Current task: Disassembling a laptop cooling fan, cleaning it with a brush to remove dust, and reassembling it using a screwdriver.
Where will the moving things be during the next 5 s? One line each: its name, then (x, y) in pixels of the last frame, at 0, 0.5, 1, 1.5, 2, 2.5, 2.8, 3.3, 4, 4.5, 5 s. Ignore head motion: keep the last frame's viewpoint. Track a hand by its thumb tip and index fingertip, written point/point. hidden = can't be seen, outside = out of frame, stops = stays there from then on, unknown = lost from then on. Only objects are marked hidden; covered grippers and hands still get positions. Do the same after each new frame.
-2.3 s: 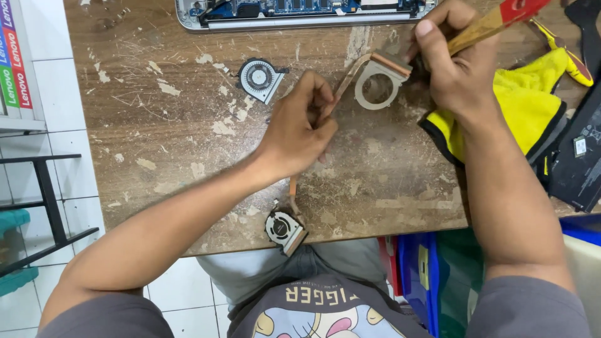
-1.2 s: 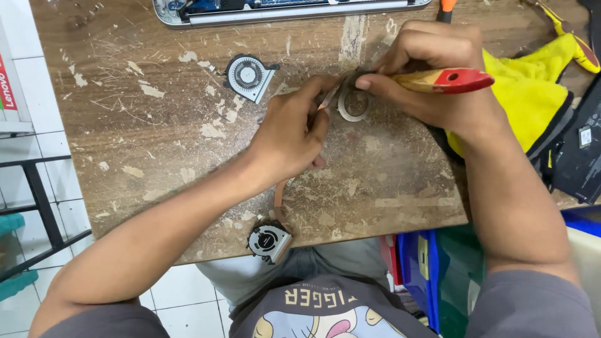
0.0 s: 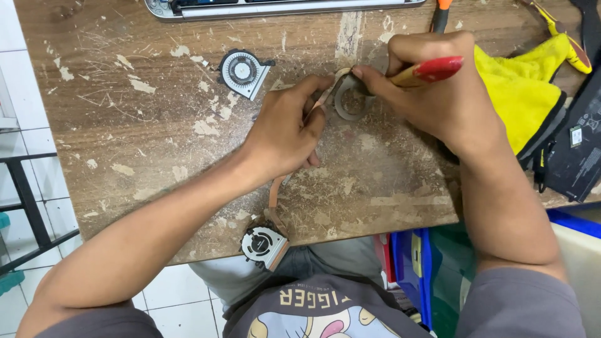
paintbrush with red-tipped wooden handle: (411, 76) (439, 62) (397, 78) (397, 122) (394, 90) (407, 82) (394, 96) (409, 78) (407, 122) (407, 89) (411, 81)
right hand: (357, 71)/(414, 90) (376, 51)/(429, 82) (336, 74)/(383, 90) (349, 123)/(395, 121) (344, 65)/(388, 83) (366, 68)/(414, 93) (348, 90)/(393, 104) (359, 47)/(402, 83) (358, 124)/(386, 127) (342, 76)/(394, 86) (367, 65)/(414, 91)

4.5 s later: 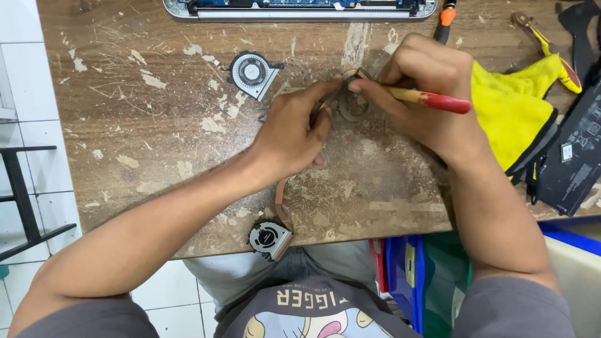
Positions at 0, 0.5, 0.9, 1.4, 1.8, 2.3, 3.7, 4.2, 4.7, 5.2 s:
paintbrush with red-tipped wooden handle: (409, 96) (413, 89) (426, 83) (393, 99) (396, 126) (398, 100) (421, 82) (393, 121) (440, 84) (410, 92)
right hand: (348, 81)/(398, 92) (372, 72)/(416, 98) (381, 56)/(423, 91) (341, 82)/(385, 93) (346, 124)/(380, 123) (353, 69)/(388, 92) (378, 44)/(410, 83) (346, 114)/(378, 120) (375, 66)/(424, 91) (373, 71)/(412, 94)

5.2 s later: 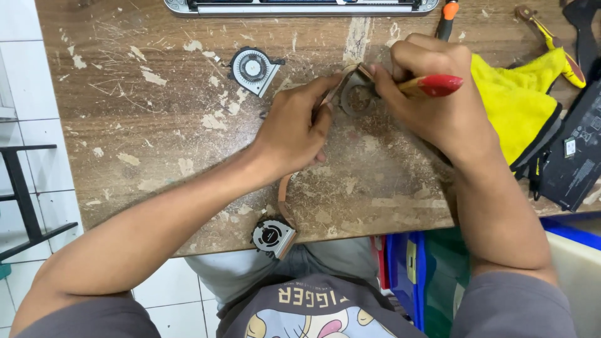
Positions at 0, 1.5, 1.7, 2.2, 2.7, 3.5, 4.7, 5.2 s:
paintbrush with red-tipped wooden handle: (413, 87) (388, 113) (398, 120) (406, 88) (424, 83) (467, 32) (402, 85) (397, 89)
left hand: (322, 120)/(341, 77) (322, 120)/(344, 82) (323, 117)/(344, 81) (324, 116)/(339, 77) (322, 119)/(339, 77) (338, 105)/(340, 78) (320, 92)/(327, 71) (320, 89)/(336, 73)
right hand: (376, 66)/(416, 89) (333, 109)/(362, 108) (350, 122)/(386, 122) (351, 66)/(395, 84) (389, 76)/(435, 93) (418, 15)/(444, 34) (355, 75)/(384, 86) (355, 81)/(391, 95)

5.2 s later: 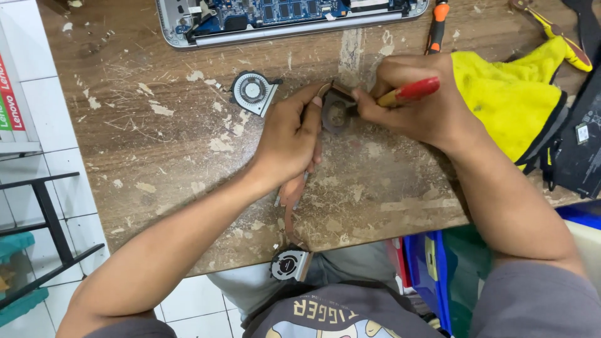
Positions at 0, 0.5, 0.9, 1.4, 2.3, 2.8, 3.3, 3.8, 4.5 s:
paintbrush with red-tipped wooden handle: (393, 98) (396, 109) (396, 106) (402, 138) (399, 119) (392, 134) (442, 89) (372, 123) (372, 123)
left hand: (318, 104)/(333, 86) (319, 106)/(332, 87) (320, 106)/(335, 86) (319, 110)/(332, 82) (319, 111)/(331, 82) (318, 109)/(332, 82) (320, 114)/(335, 84) (330, 119)/(348, 104) (339, 125)/(344, 138)
right hand: (351, 93)/(388, 104) (346, 107)/(381, 118) (342, 94)/(382, 106) (358, 145)/(386, 141) (359, 107)/(397, 116) (349, 126)/(386, 131) (373, 72)/(408, 87) (390, 94)/(387, 96) (261, 118)/(247, 66)

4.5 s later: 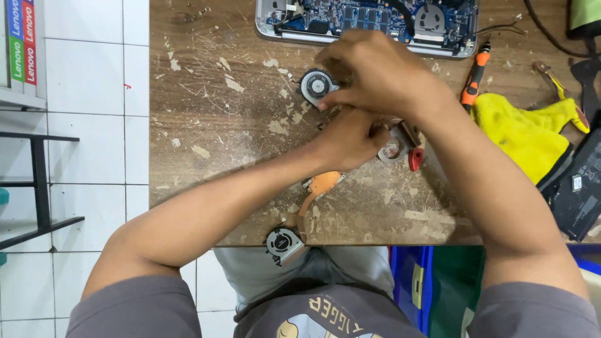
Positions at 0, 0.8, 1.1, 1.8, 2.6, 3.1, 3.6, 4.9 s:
copper heat pipe cooling assembly: (324, 181) (330, 175) (333, 175) (339, 170) (339, 170) (339, 172) stops
small silver and black cooling fan: (318, 87) (441, 71) (427, 102) (403, 104) (394, 108) stops
left hand: (390, 131)/(389, 144) (384, 112)/(388, 122) (380, 111)/(389, 117) (392, 107)/(389, 100) (391, 113)/(386, 103) (391, 114)/(391, 105) (394, 120)/(397, 105) (394, 119)/(398, 100)
right hand: (324, 111)/(323, 65) (432, 87)/(453, 56) (414, 125)/(442, 96) (404, 127)/(414, 103) (396, 130)/(415, 98) (405, 113)/(424, 82) (410, 107)/(407, 98) (410, 103)/(408, 96)

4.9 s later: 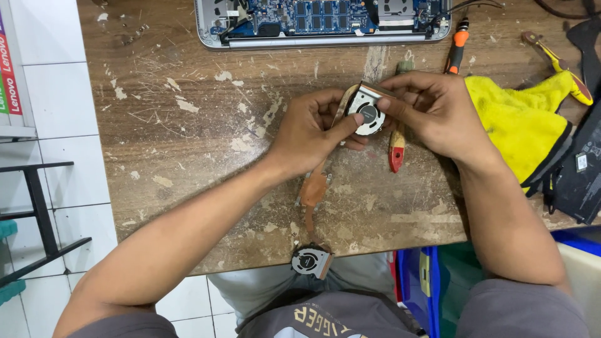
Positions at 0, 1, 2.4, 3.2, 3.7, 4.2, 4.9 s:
copper heat pipe cooling assembly: (314, 189) (318, 186) (321, 195) (348, 198) (329, 200) (327, 196) (325, 197)
small silver and black cooling fan: (367, 113) (372, 113) (374, 119) (390, 124) (373, 121) (368, 120) (366, 121)
left hand: (362, 124)/(365, 101) (365, 129)/(362, 101) (367, 131)/(356, 124) (371, 140)/(388, 151) (371, 136)/(358, 126) (366, 134)/(357, 120) (364, 123)/(371, 109)
right hand: (378, 103)/(376, 94) (383, 104)/(382, 96) (385, 105)/(385, 108) (391, 110)/(383, 108) (398, 89)/(381, 86) (377, 109)/(375, 104) (373, 111)/(369, 98)

